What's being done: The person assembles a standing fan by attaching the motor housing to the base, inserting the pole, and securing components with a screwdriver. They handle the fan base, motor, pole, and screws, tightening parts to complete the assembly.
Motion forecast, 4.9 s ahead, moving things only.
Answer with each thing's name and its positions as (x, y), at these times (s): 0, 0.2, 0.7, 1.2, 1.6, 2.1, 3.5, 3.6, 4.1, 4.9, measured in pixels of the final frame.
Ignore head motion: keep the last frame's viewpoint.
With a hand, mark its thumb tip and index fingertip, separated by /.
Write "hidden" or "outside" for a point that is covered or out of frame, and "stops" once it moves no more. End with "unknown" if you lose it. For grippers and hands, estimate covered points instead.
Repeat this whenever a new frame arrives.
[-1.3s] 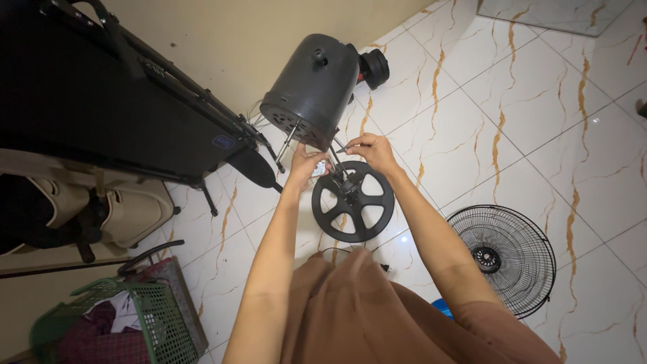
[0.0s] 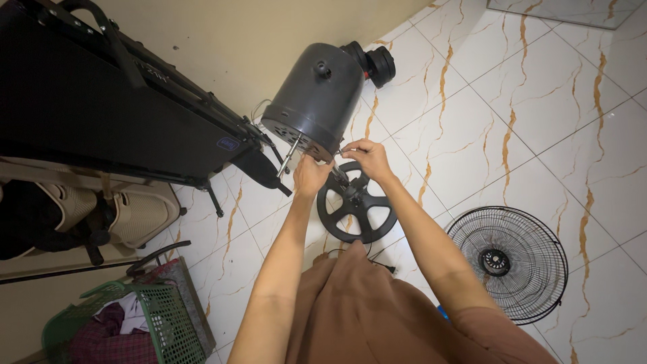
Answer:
black fan motor housing: (315, 99) (317, 101) (315, 98) (407, 0) stops
small round metal bracket: hidden hidden hidden hidden hidden hidden hidden hidden (377, 76) (398, 95)
left hand: (333, 160)/(321, 156) (334, 161)/(321, 154) (338, 155)/(321, 155) (323, 173)/(314, 164) (338, 171)/(344, 168) (309, 167)/(313, 166) (361, 86)/(366, 87) (365, 83)/(369, 84) (373, 77)/(377, 81) (379, 92)/(385, 93)
right hand: (345, 154)/(345, 149) (341, 150)/(342, 145) (341, 149)/(350, 144) (369, 159)/(362, 153) (357, 170)/(360, 161) (314, 166)/(318, 161) (366, 87)/(368, 88) (368, 84)/(370, 85) (373, 79)/(386, 80) (393, 100)/(396, 104)

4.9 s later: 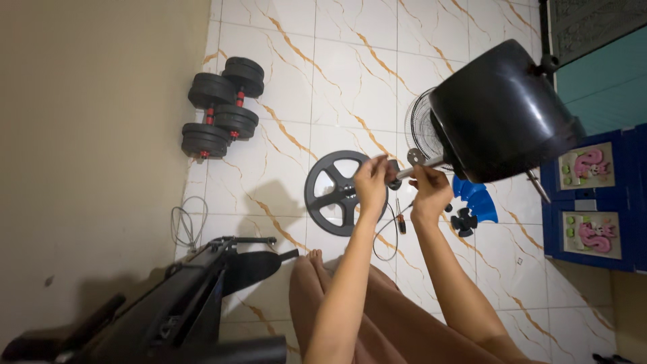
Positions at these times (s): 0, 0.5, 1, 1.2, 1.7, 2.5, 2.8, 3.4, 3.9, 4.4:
black fan motor housing: (503, 111) (503, 111) (503, 111) (503, 111) (503, 111) (567, 172) (556, 161) (560, 153) (536, 135) (533, 132)
small round metal bracket: (416, 157) (458, 159) (511, 167) (511, 171) (505, 171) hidden hidden hidden hidden hidden
left hand: (384, 163)/(386, 158) (431, 159)/(433, 152) (493, 167)/(495, 158) (496, 169)/(499, 160) (496, 167)/(501, 159) (490, 165)/(491, 157) (462, 169)/(467, 165) (472, 166)/(472, 157) (490, 155)/(492, 143) (500, 152)/(503, 141)
right hand: (418, 167)/(420, 167) (447, 168)/(457, 171) (501, 179)/(501, 184) (504, 178)/(503, 183) (501, 174)/(501, 178) (510, 205)/(535, 197) (521, 176)/(523, 161) (524, 159)/(519, 149) (541, 147)/(531, 140) (541, 145)/(530, 140)

